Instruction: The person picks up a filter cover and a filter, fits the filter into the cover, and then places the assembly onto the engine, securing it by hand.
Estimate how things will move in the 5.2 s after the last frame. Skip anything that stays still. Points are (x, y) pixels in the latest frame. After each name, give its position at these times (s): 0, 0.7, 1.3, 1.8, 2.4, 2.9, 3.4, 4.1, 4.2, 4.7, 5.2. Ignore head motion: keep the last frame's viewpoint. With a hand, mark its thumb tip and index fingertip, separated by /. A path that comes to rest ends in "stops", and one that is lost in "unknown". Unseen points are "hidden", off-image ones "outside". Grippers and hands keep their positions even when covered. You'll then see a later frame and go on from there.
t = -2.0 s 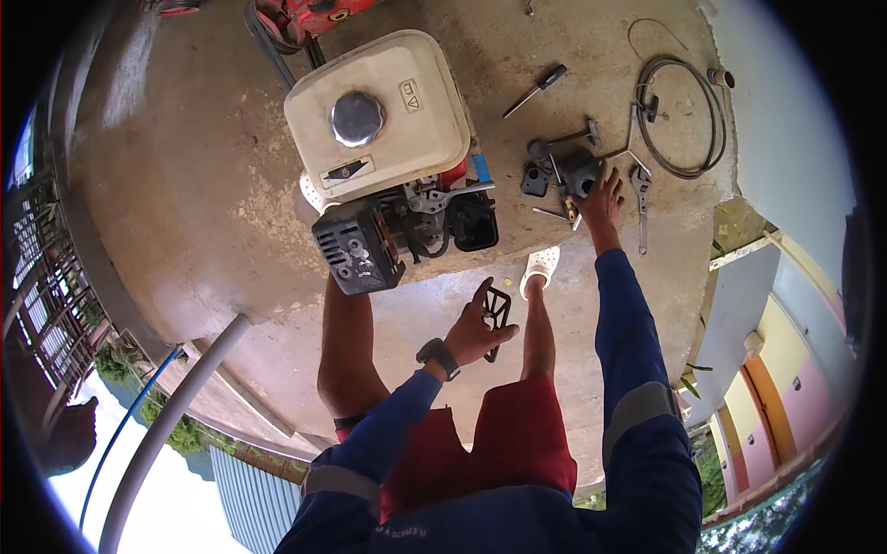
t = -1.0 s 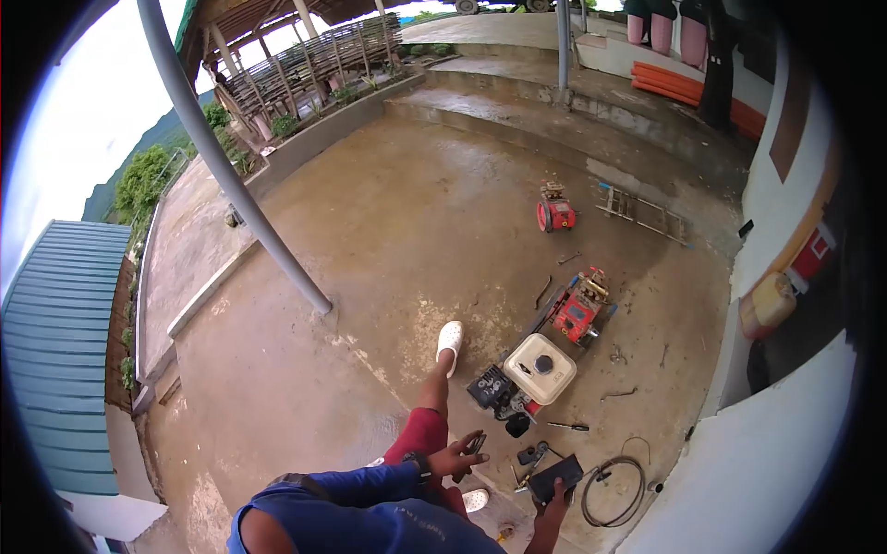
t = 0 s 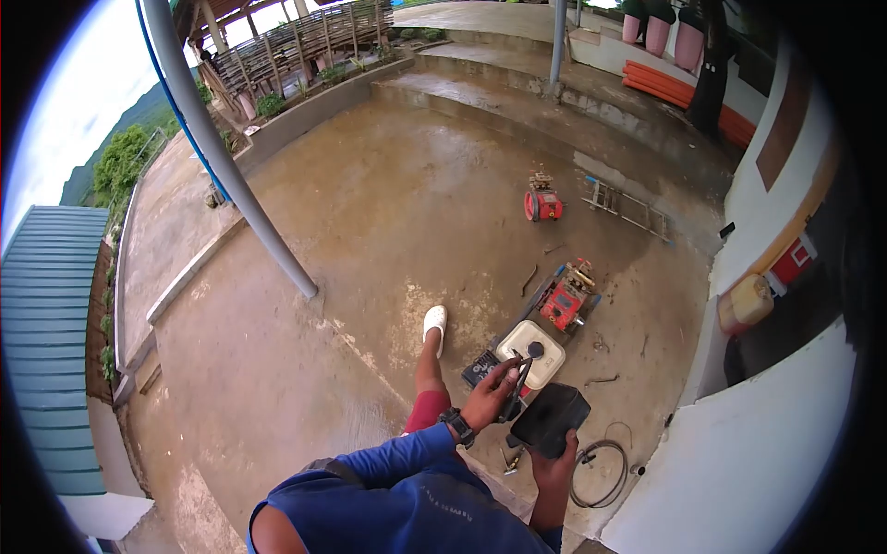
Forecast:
black box-shaped air filter cover: (549, 420) (545, 418) (531, 417) (532, 420) (533, 423) (529, 421) stops
black plastic filter grid: (516, 389) (522, 404) (531, 414) (532, 416) (539, 421) (534, 421) stops
left hand: (516, 369)/(519, 359) (511, 389)/(522, 365) (518, 396)/(524, 375) (518, 400)/(522, 378) (530, 417)/(535, 379) (529, 434)/(539, 405) (523, 420)/(527, 389) (523, 441)/(529, 395) (521, 441)/(529, 395) (519, 441)/(529, 395) (521, 443)/(539, 397)
right hand: (572, 430)/(556, 415) (570, 428)/(547, 407) (563, 428)/(539, 409) unknown

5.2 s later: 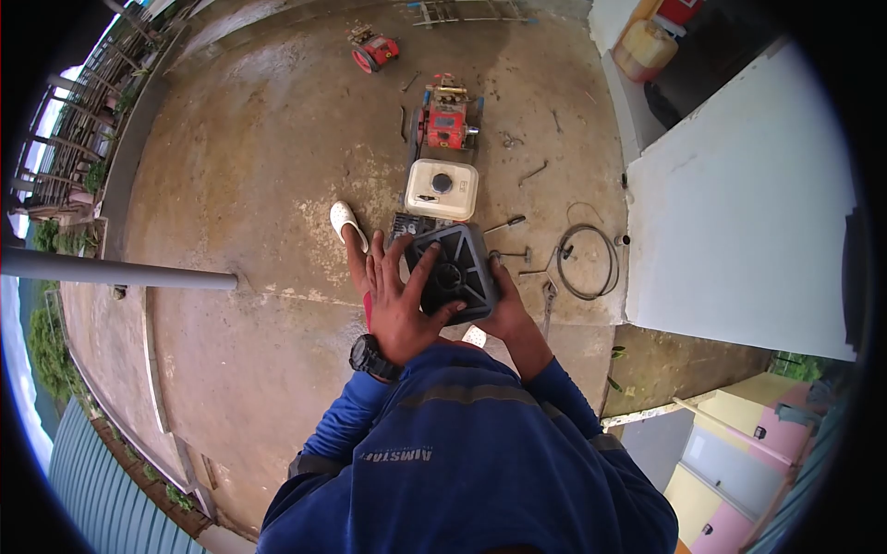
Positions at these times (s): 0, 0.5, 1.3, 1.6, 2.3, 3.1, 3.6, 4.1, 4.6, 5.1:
black box-shaped air filter cover: (452, 274) (453, 275) (448, 285) (450, 284) (452, 285) (449, 282) (447, 290) (444, 292) stops
black plastic filter grid: (448, 276) (442, 277) (433, 288) (435, 288) (444, 288) (446, 286) (448, 291) (444, 293) stops
left hand: (456, 303)/(436, 244) (448, 301)/(435, 244) (439, 305)/(426, 252) (439, 309)/(431, 255) (449, 309)/(444, 259) (465, 321)/(438, 250) (414, 262)/(421, 237) (410, 258)/(418, 241) (427, 265)/(406, 237) (414, 268)/(409, 250)
right hand: (494, 253)/(450, 251) (486, 259)/(450, 254) (472, 270)/(441, 267) (477, 271)/(448, 267) (488, 269)/(451, 264) (489, 267)/(448, 265) (495, 266)/(451, 267) (493, 270)/(448, 268) (487, 270)/(445, 270) (476, 279)/(440, 270)

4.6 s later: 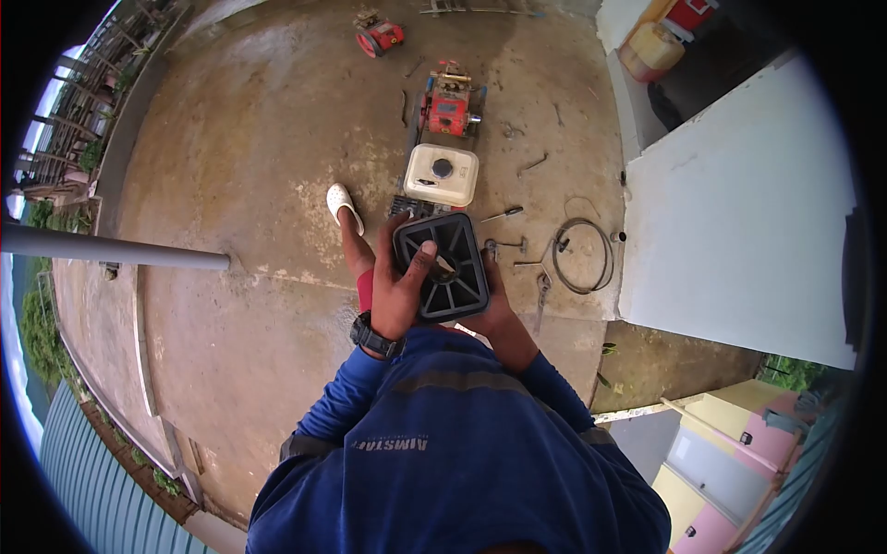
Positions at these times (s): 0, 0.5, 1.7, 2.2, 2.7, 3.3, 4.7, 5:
black box-shaped air filter cover: (442, 267) (441, 275) (433, 270) (423, 286) (451, 278) (435, 276) hidden hidden
black plastic filter grid: (442, 269) (440, 276) (433, 270) (419, 282) (443, 276) hidden hidden hidden
black filter base plate with round neck: hidden hidden hidden (481, 259) (481, 259) (481, 259) (457, 233) (457, 234)
left hand: (430, 239)/(410, 211) (415, 244)/(410, 227) (418, 239)/(413, 221) (402, 275)/(399, 255) (437, 266)/(437, 258) (440, 290)/(427, 258) (446, 239)/(441, 227) (449, 237)/(444, 224)
right hand: (489, 251)/(446, 249) (477, 259)/(440, 250) (449, 284)/(457, 238) (458, 277)/(458, 262) (472, 271)/(454, 275) (477, 278)/(486, 275) (460, 231)/(470, 223) (464, 231)/(473, 226)

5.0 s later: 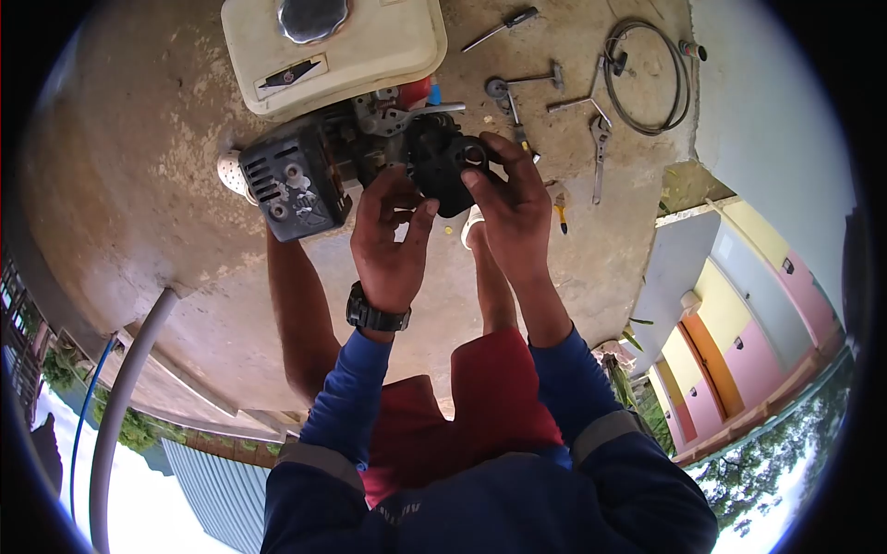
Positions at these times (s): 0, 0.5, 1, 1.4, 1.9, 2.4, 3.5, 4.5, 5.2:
black filter base plate with round neck: (449, 175) (446, 168) (443, 173) (439, 179) (443, 165) (452, 152) (448, 177) (451, 189) (440, 167)
left hand: (430, 202)/(400, 167) (413, 177)/(398, 152) (406, 162)/(403, 141) (402, 163)/(401, 143) (416, 182)/(404, 150) (434, 183)/(418, 151) (419, 156)/(423, 134) (430, 179)/(432, 154) (420, 187)/(401, 151)
right hand: (468, 172)/(486, 138) (467, 175)/(493, 146) (456, 189)/(486, 167) (446, 206)/(475, 188) (479, 156)/(486, 127) (464, 131)/(458, 106) (460, 189)/(460, 183) (471, 202)/(471, 179) (484, 199)/(479, 196)

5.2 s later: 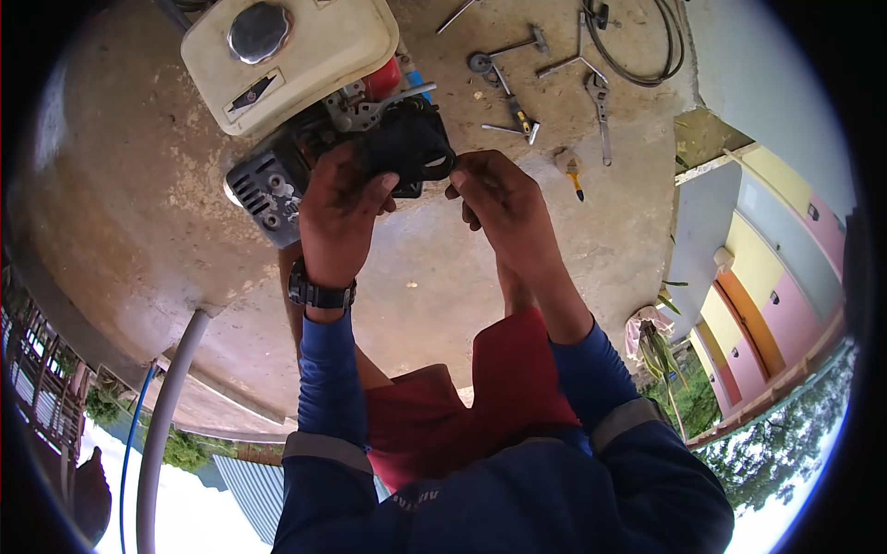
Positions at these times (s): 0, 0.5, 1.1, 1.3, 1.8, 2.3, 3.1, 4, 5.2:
black filter base plate with round neck: (409, 150) (409, 149) (436, 186) (452, 198) (422, 204) (405, 177) (414, 145) (420, 140) (412, 136)
left hand: (390, 173)/(368, 142) (376, 167)/(363, 133) (395, 209)/(395, 180) (405, 223)/(423, 216) (380, 202)/(382, 173) (369, 177)/(356, 148) (419, 178)/(406, 169) (393, 145)/(397, 111) (408, 177)/(400, 175)
right hand: (459, 173)/(457, 172) (454, 174)/(457, 173) (477, 176)/(463, 166) (477, 166)/(468, 160) (443, 209)/(455, 179) (436, 189)/(453, 152) (441, 145)/(442, 122) (439, 147)/(449, 131) (438, 140)/(452, 139)

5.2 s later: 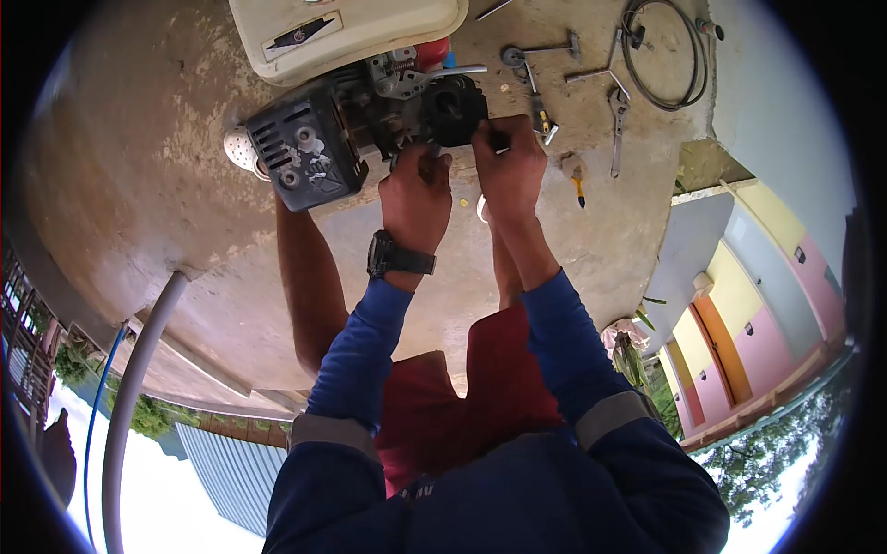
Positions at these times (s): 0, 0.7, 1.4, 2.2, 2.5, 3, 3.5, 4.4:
left hand: (444, 156)/(435, 152) (446, 132)/(460, 145) (440, 127)/(459, 145) (439, 126)/(456, 143) (424, 122)/(452, 141) (429, 120)/(453, 137) (436, 123)/(457, 143) (436, 107)/(431, 99)
right hand: (482, 124)/(497, 125) (474, 98)/(483, 94) (442, 87)/(449, 75) (450, 86)/(451, 74) (457, 89)/(451, 75) (459, 89)/(452, 74) (481, 97)/(480, 87) (486, 100)/(486, 89)

